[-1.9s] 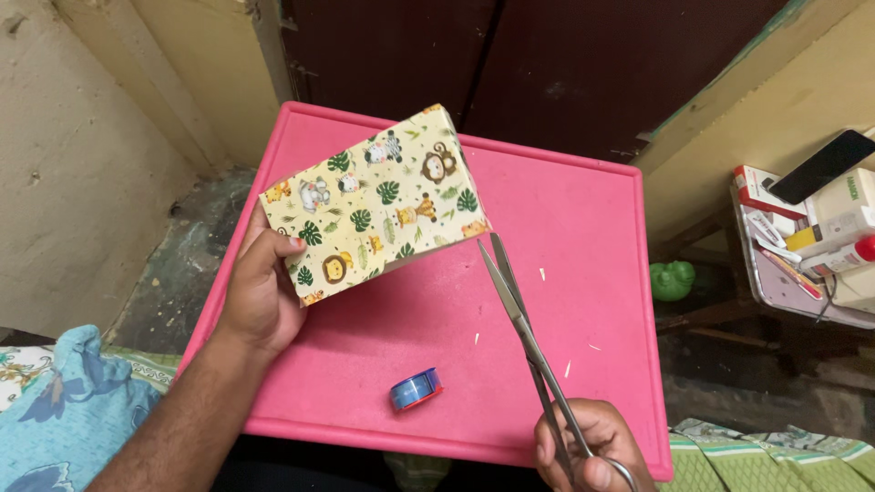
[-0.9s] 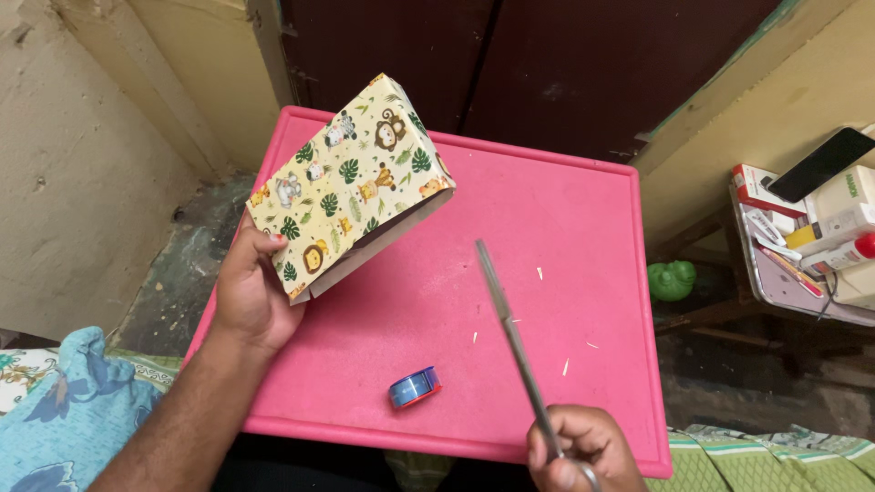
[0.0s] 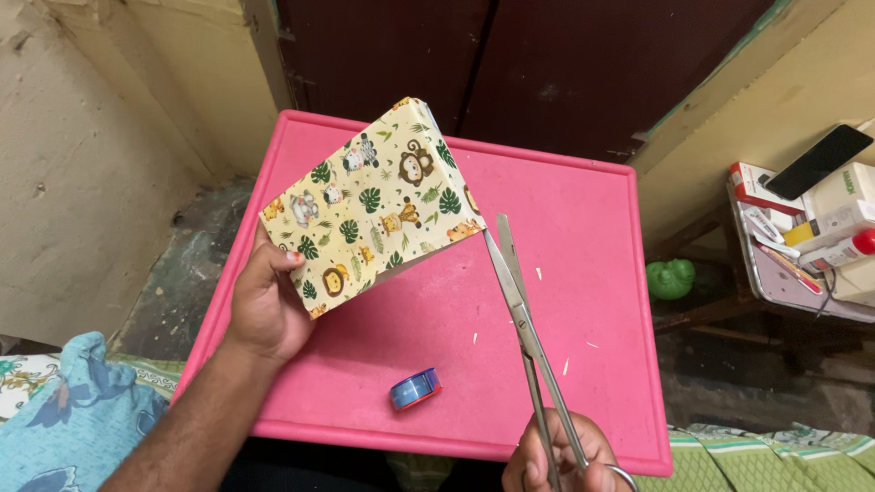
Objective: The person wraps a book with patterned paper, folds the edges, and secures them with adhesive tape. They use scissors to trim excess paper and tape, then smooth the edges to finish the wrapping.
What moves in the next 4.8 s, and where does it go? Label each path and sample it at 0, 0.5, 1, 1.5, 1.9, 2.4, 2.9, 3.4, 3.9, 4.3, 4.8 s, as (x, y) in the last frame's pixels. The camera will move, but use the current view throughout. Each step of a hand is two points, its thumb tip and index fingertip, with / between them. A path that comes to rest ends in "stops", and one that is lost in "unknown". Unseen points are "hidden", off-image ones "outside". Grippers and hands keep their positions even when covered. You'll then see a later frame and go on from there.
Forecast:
box wrapped in animal-print paper: (373, 206) (365, 205) (345, 191) (373, 237) (398, 249) (429, 264) (427, 247) (436, 251) (426, 261) (434, 267) (449, 317)
steel scissors: (530, 342) (519, 353) (479, 391) (576, 305) (528, 301) stops
left hand: (294, 260)/(298, 196) (290, 258)/(297, 193) (276, 240)/(300, 197) (314, 238)/(307, 218) (353, 254)/(337, 216) (371, 267)/(362, 249) (390, 294)/(368, 261) (388, 299)/(372, 265) (374, 294)/(365, 266) (380, 302)/(373, 276) (380, 300)/(405, 303)
right hand: (604, 466)/(543, 473) (591, 473)/(541, 478) (576, 476)/outside (583, 364)/(603, 355) (513, 327)/(517, 302) (422, 351)/(452, 309) (442, 328)/(449, 320) (429, 332)/(437, 319) (412, 364)/(408, 327) (417, 345)/(415, 339) (403, 348)/(417, 309)

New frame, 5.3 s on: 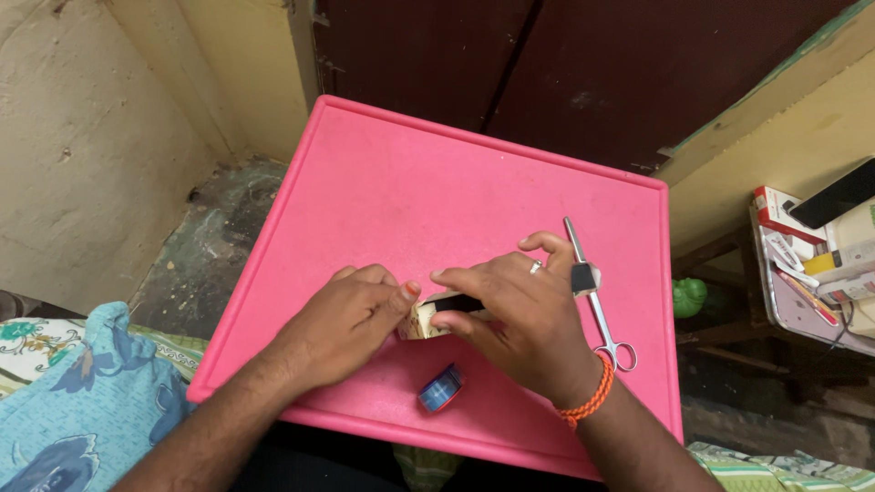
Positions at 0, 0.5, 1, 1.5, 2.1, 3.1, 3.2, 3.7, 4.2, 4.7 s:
box wrapped in animal-print paper: (472, 305) (489, 286) (461, 293) (460, 294) (462, 295) (460, 293) (456, 293) (460, 298) (449, 294) (456, 292)
left hand: (410, 294)/(400, 334) (418, 317)/(420, 288) (423, 307)/(425, 290) (423, 315)/(423, 303) (421, 305)/(426, 286) (423, 326)/(413, 295) (423, 323)/(416, 300) (422, 330)/(424, 309) (430, 324)/(427, 303) (427, 324)/(422, 308)
right hand: (435, 320)/(442, 282) (420, 303)/(437, 285) (469, 291)/(480, 285) (461, 302)/(464, 276) (462, 296)/(465, 278) (458, 296)/(462, 289) (458, 297)/(461, 289) (457, 298)/(461, 289) (463, 298)/(457, 284) (464, 305)/(461, 292)

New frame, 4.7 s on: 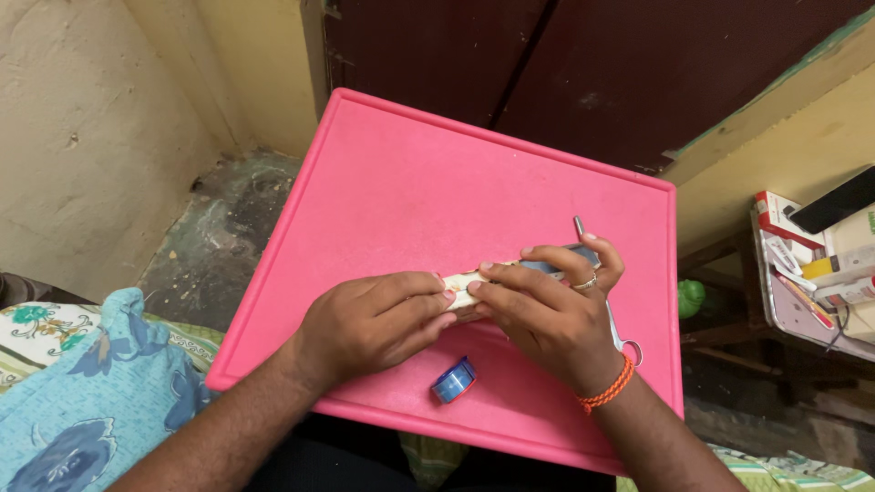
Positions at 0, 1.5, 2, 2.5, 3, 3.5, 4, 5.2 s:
box wrapped in animal-print paper: (472, 288) (511, 284) (511, 281) (513, 283) (515, 282) (518, 281) (518, 262) (524, 269)
blue and red tape dispenser: (454, 380) (458, 376) (463, 354) (460, 355) (467, 353) (464, 355) (473, 361) (496, 343)
left hand: (443, 319)/(439, 303) (455, 385)/(476, 327) (446, 371)/(456, 319) (436, 369)/(456, 322) (440, 368)/(454, 324) (432, 362)/(455, 324) (464, 370)/(471, 325) (473, 310)/(465, 269)
right hand: (478, 302)/(476, 289) (471, 407)/(465, 352) (474, 374)/(477, 326) (481, 381)/(488, 358) (505, 364)/(504, 365) (496, 345)/(492, 347) (540, 356)/(543, 338) (506, 294)/(498, 292)

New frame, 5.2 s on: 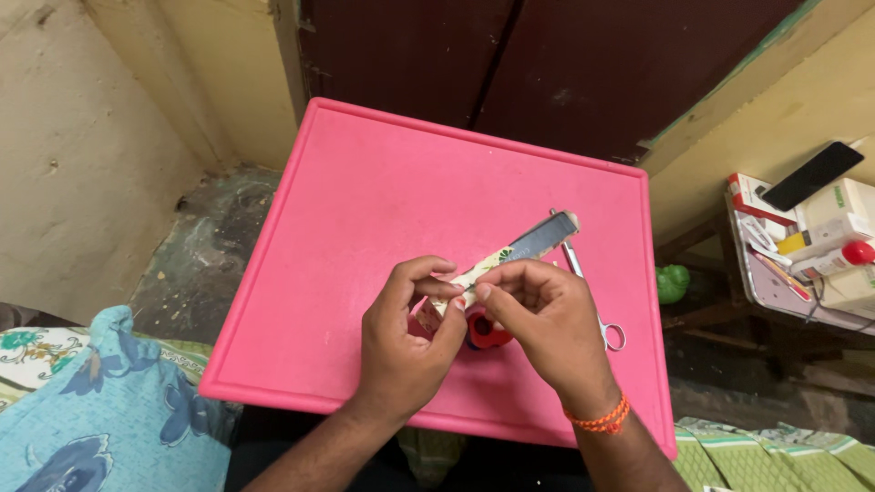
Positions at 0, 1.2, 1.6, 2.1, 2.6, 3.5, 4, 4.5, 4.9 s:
left hand: (456, 304)/(445, 265) (457, 304)/(447, 266) (457, 306)/(443, 263) (456, 311)/(445, 264) (456, 310)/(442, 267) (456, 307)/(440, 270) (439, 324)/(427, 298) (438, 328)/(435, 317) (428, 338)/(444, 319)
right hand: (487, 287)/(479, 286) (477, 292)/(481, 275) (483, 291)/(483, 261) (481, 287)/(482, 282) (473, 280)/(484, 278) (469, 304)/(466, 277) stops

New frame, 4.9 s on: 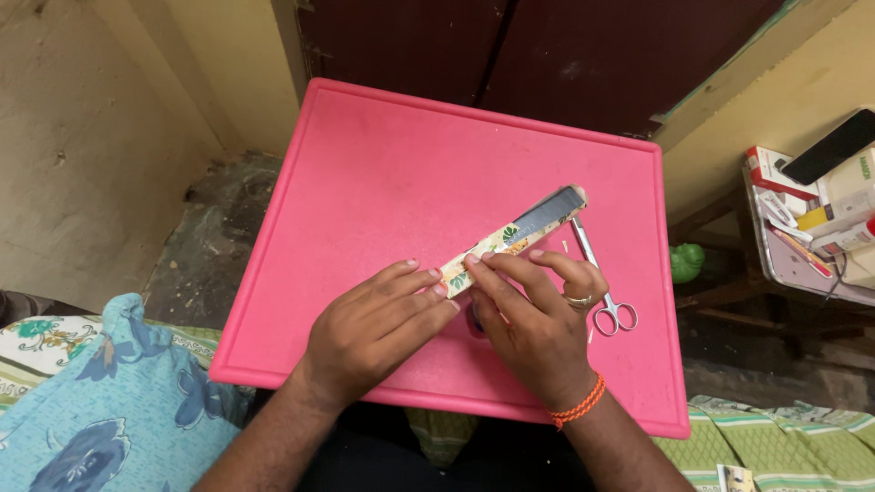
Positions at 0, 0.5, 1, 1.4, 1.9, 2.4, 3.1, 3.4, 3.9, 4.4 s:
blue and red tape dispenser: (474, 320) (495, 314) (471, 389) (458, 399) (453, 381) (429, 383) (421, 374) (428, 390) (440, 370) (433, 375)
left hand: (432, 320)/(448, 301) (443, 333)/(436, 322) (461, 439)/(460, 380) (444, 430)/(450, 390) (440, 422)/(436, 385) (431, 404)/(417, 368) (415, 404)/(418, 368) (411, 421)/(413, 390) (433, 383)/(426, 370) (411, 406)/(421, 374)
right hand: (479, 288)/(473, 265) (479, 337)/(498, 294) (468, 420)/(484, 357) (472, 431)/(486, 364) (478, 388)/(478, 350) (454, 398)/(459, 357) (447, 387)/(455, 365) (455, 402)/(462, 392) (468, 375)/(462, 372) (490, 382)/(490, 384)

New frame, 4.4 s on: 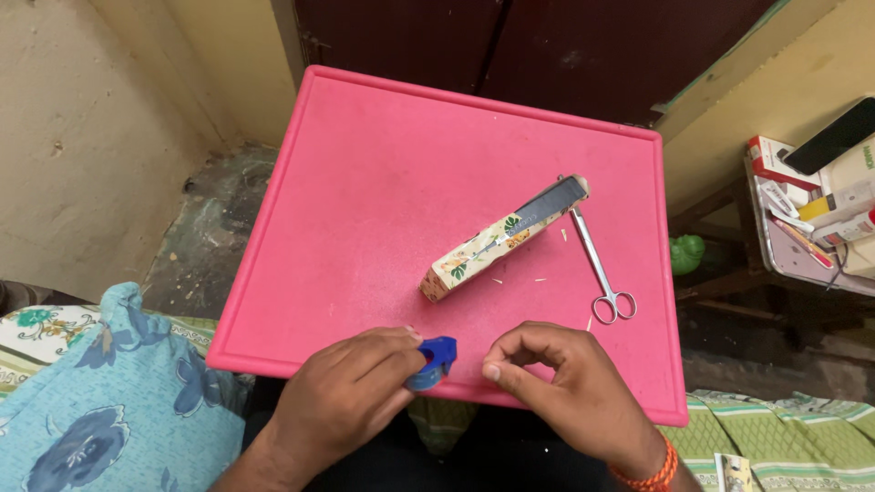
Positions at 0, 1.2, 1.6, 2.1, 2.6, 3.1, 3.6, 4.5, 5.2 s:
box wrapped in animal-print paper: (505, 239) (505, 239) (505, 239) (505, 239) (505, 239) (505, 239) (505, 239) (470, 247) (511, 211)
blue and red tape dispenser: (432, 362) (339, 284) (335, 278) stops
left hand: (411, 394)/(421, 362) (346, 299)/(329, 260) (422, 315)/(423, 278) (429, 286)/(435, 282) (425, 279)/(428, 277) (435, 277)/(438, 279) (436, 264)/(438, 274) (440, 265)/(414, 257) (438, 273)/(428, 237)
right hand: (490, 370)/(490, 372) (500, 325)/(497, 321) (467, 292)/(473, 289) (438, 277)/(447, 271) (451, 265)/(463, 272) (450, 263)/(462, 274) (444, 259)/(456, 263) (451, 255)/(464, 238) (455, 273)/(448, 247)

